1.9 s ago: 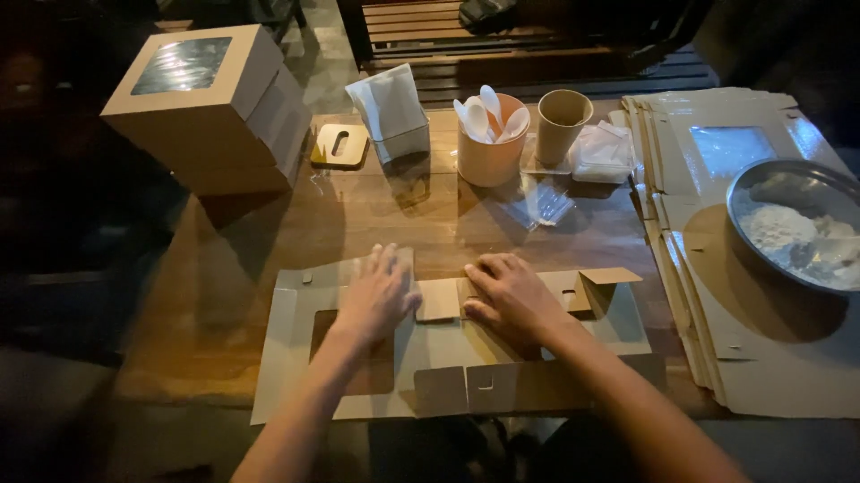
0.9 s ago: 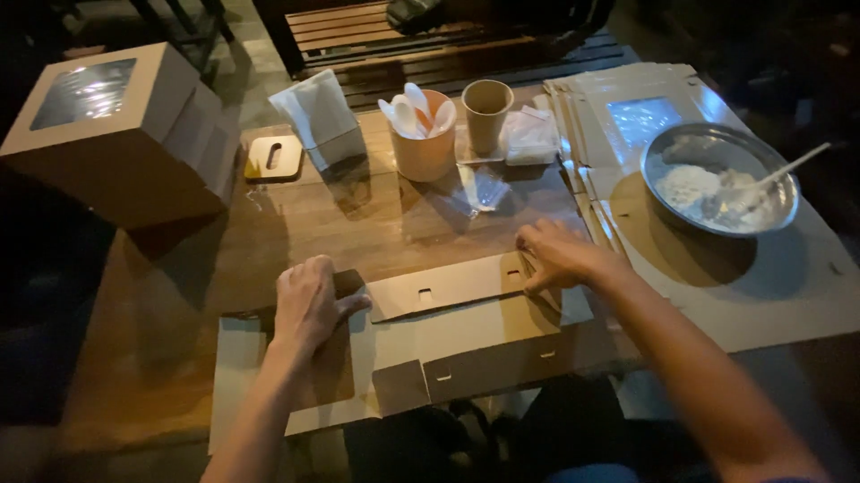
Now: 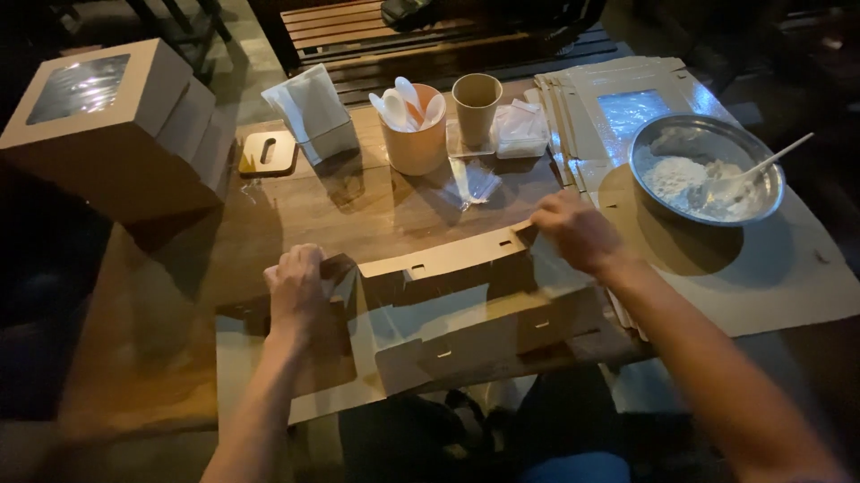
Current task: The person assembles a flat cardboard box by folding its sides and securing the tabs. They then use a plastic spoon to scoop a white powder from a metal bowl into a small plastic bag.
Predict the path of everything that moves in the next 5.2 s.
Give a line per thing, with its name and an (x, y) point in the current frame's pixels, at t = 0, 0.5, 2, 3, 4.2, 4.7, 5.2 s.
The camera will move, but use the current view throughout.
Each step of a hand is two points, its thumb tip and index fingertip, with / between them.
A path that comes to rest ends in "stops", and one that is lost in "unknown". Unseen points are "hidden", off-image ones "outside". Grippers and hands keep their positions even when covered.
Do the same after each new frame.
cardboard box blank with window: (410, 325) (466, 305) (479, 316) stops
left hand: (338, 272)/(316, 266) (386, 260)/(395, 249) (402, 306)/(386, 272) (406, 302)/(393, 266) (354, 308)/(332, 300) (414, 299)/(405, 279) (428, 296)/(427, 261)
right hand: (549, 224)/(543, 228) (614, 202)/(611, 193) (430, 280)/(428, 275) (422, 283)/(421, 262) (423, 281)/(421, 265) (423, 279)/(420, 263) (440, 275)/(424, 249)

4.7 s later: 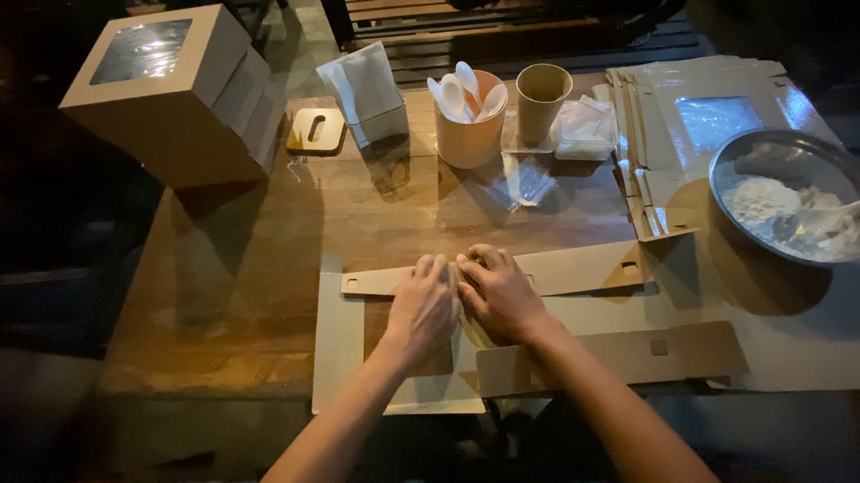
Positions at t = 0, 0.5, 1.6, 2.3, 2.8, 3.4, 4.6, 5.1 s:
left hand: (448, 302)/(441, 280) (465, 303)/(468, 266) (360, 290)/(354, 281) (348, 283)/(342, 253) (353, 298)/(345, 285) (357, 297)/(330, 291) (353, 296)/(336, 284) (345, 297)/(320, 279)
right hand: (461, 285)/(459, 267) (479, 282)/(465, 252) (459, 290)/(452, 269) (458, 291)/(453, 269) (458, 292)/(454, 269) (458, 292)/(453, 268) (457, 292)/(454, 269) (476, 271)/(469, 251)

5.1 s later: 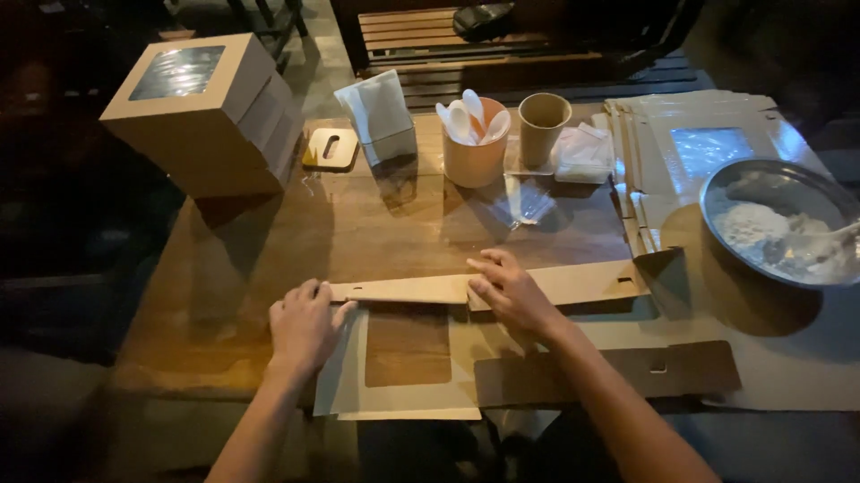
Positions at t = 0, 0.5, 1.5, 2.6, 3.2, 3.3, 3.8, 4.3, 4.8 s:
cardboard box blank with window: (513, 337) (514, 340) (421, 326) (395, 304) (386, 310) (385, 311) (391, 308) stops
left hand: (349, 305)/(326, 287) (437, 438)/(447, 380) (291, 328)/(311, 315) (422, 423)/(449, 385) (422, 471)/(398, 429) outside/(397, 433) (442, 453)/(415, 416) (442, 465)/(407, 400) (418, 423)/(404, 414)
right hand: (474, 282)/(468, 264) (650, 306)/(650, 244) (582, 346)/(580, 341) (522, 367)/(509, 332) (474, 365)/(484, 369) (470, 355)/(495, 372) (536, 325)/(501, 313) (532, 339)/(509, 321) (528, 346)/(507, 341)

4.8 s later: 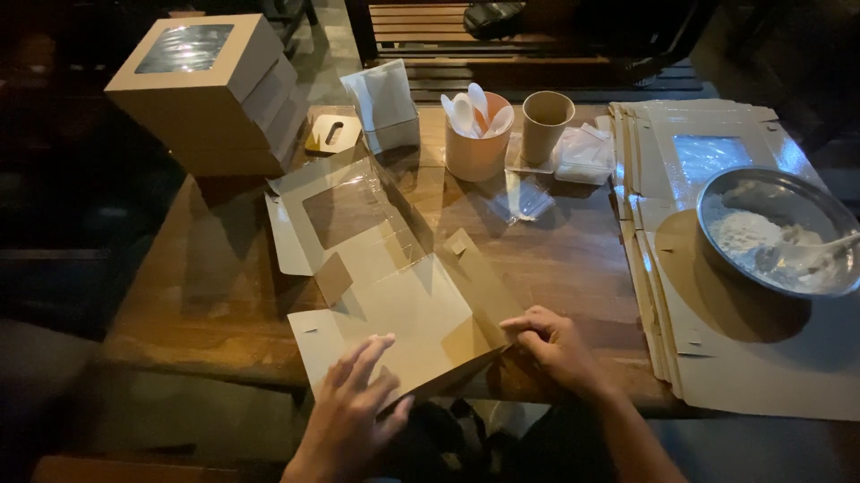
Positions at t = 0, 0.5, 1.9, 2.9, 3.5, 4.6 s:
cardboard box blank with window: (390, 288) (386, 288) (394, 284) (379, 279) (379, 277) (442, 300)
left hand: (407, 402)/(394, 392) (428, 393)/(410, 385) (476, 312)/(473, 332) (467, 319)/(464, 317) (473, 329)/(478, 324) (437, 411)/(437, 437)
right hand: (521, 335)/(500, 329) (497, 339)/(488, 327) (480, 316)/(482, 297) (483, 316)/(484, 328) (476, 326)/(486, 334) (504, 392)/(514, 380)

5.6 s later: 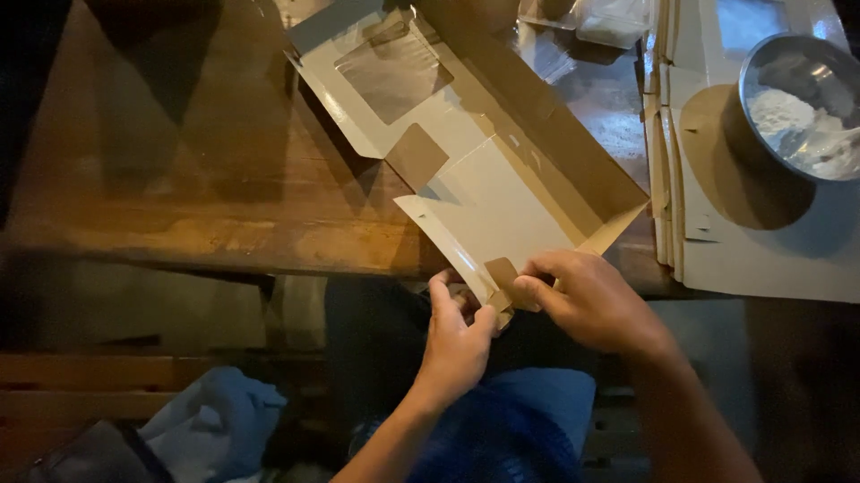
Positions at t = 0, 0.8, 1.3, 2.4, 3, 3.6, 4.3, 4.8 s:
cardboard box blank with window: (468, 174) (473, 168) (474, 163) (475, 153) (466, 173) (468, 207) (461, 212) (463, 220)
left hand: (491, 313)/(466, 273) (513, 289)/(482, 263) (504, 285)/(484, 260) (489, 295)/(461, 258) (463, 312)/(418, 248) (450, 215)/(391, 151) (406, 216)/(387, 196) (384, 244)/(383, 227)
right hand: (521, 280)/(524, 298) (522, 279)/(526, 297) (516, 278)/(514, 277) (496, 292)/(501, 291) (563, 219)/(567, 159) (554, 235)/(561, 187) (545, 225)/(527, 146) (568, 205)/(552, 151)

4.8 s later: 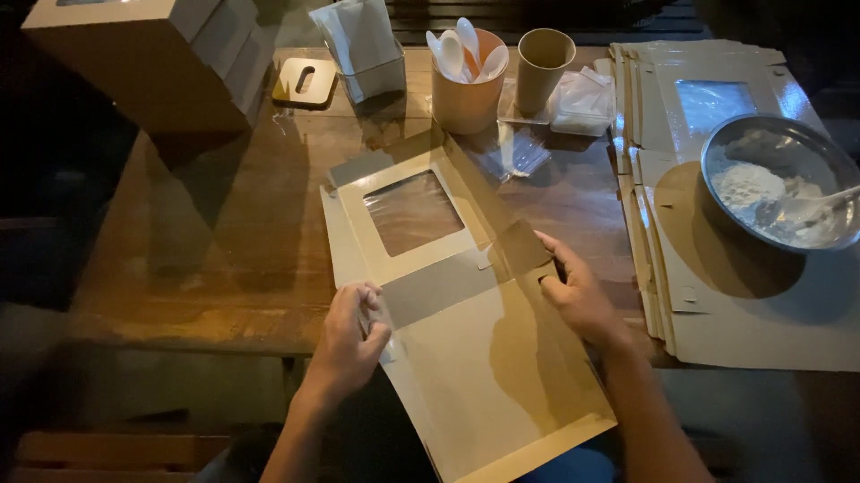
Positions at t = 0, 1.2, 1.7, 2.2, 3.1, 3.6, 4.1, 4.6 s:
cardboard box blank with window: (449, 301) (453, 305) (467, 322) (451, 283) (417, 248) stops
left hand: (378, 326)/(376, 311) (386, 333)/(387, 304) (409, 353)/(381, 336) (383, 307)/(385, 302) (416, 273)/(414, 273) (490, 218)/(471, 239) (478, 222)/(473, 231) (476, 220)/(474, 231)
right hand: (544, 282)/(527, 233) (520, 292)/(512, 262) (550, 296)/(537, 294) (524, 264)/(518, 244) (485, 227)/(479, 215) (473, 240)/(479, 215) (491, 227)/(491, 234) (492, 227)/(493, 237)

